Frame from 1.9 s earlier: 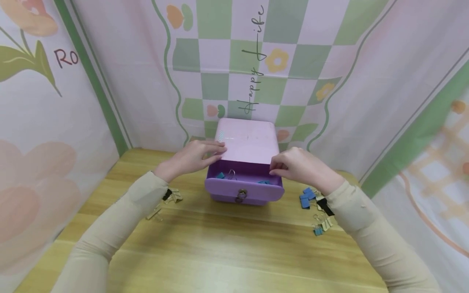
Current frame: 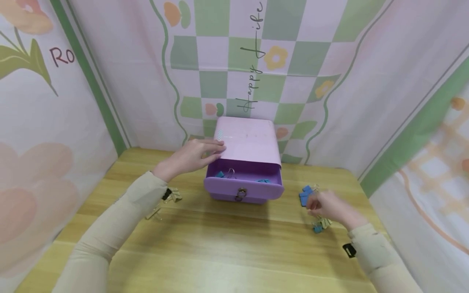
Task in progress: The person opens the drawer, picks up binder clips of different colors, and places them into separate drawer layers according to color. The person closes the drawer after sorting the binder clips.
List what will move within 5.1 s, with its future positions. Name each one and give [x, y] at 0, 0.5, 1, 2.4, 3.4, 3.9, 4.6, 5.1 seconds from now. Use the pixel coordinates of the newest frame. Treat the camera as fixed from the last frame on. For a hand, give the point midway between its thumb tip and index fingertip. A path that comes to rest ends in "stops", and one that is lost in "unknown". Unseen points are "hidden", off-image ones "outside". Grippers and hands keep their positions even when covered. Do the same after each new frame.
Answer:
teal binder clip: [318, 229] [318, 229] [319, 231] [308, 222] [306, 210] [303, 200] [299, 193] [296, 187]
right hand: [318, 212] [322, 222] [324, 224] [320, 218] [320, 208] [318, 201] unknown

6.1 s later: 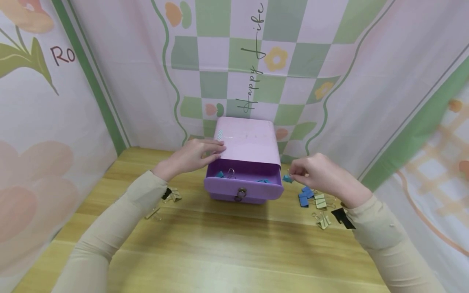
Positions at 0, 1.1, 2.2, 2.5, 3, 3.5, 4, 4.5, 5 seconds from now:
teal binder clip: [287, 178] [278, 173] hidden hidden [259, 178] [258, 178] [252, 177] stops
right hand: [301, 177] [290, 172] unknown

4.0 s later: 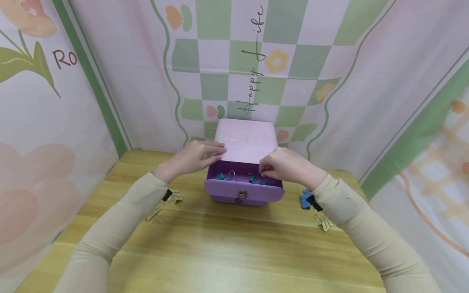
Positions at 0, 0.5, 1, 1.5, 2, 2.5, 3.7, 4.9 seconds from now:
right hand: [272, 175] [271, 175] [272, 170] [274, 168] [275, 172] [271, 182] [257, 203] [251, 202]

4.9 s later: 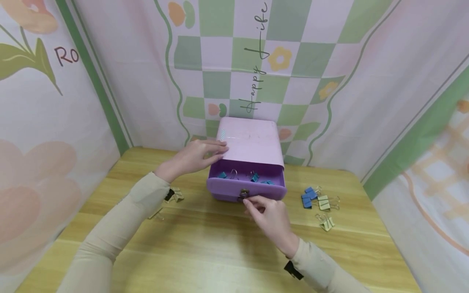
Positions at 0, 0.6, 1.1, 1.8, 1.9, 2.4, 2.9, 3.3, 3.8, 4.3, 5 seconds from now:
purple drawer with metal pull: [246, 185] [246, 184] [246, 185] [248, 183] [248, 182] [248, 181] [248, 179] [248, 176] [248, 173] [248, 170] [248, 169]
right hand: [254, 202] [253, 202] [254, 202] [262, 199] [262, 198] [257, 194] [259, 191] [258, 187] [257, 183] [257, 180] [257, 178]

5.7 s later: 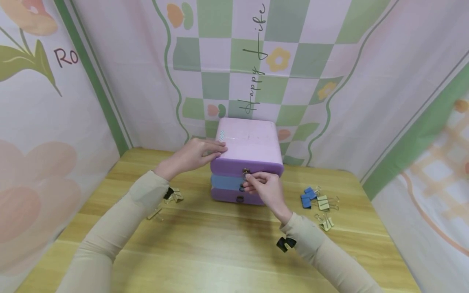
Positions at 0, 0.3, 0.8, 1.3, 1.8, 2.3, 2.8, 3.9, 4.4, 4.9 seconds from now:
right hand: [256, 177] [256, 176] [256, 177] [258, 179] [259, 181] [258, 184] [256, 188] [256, 195] stops

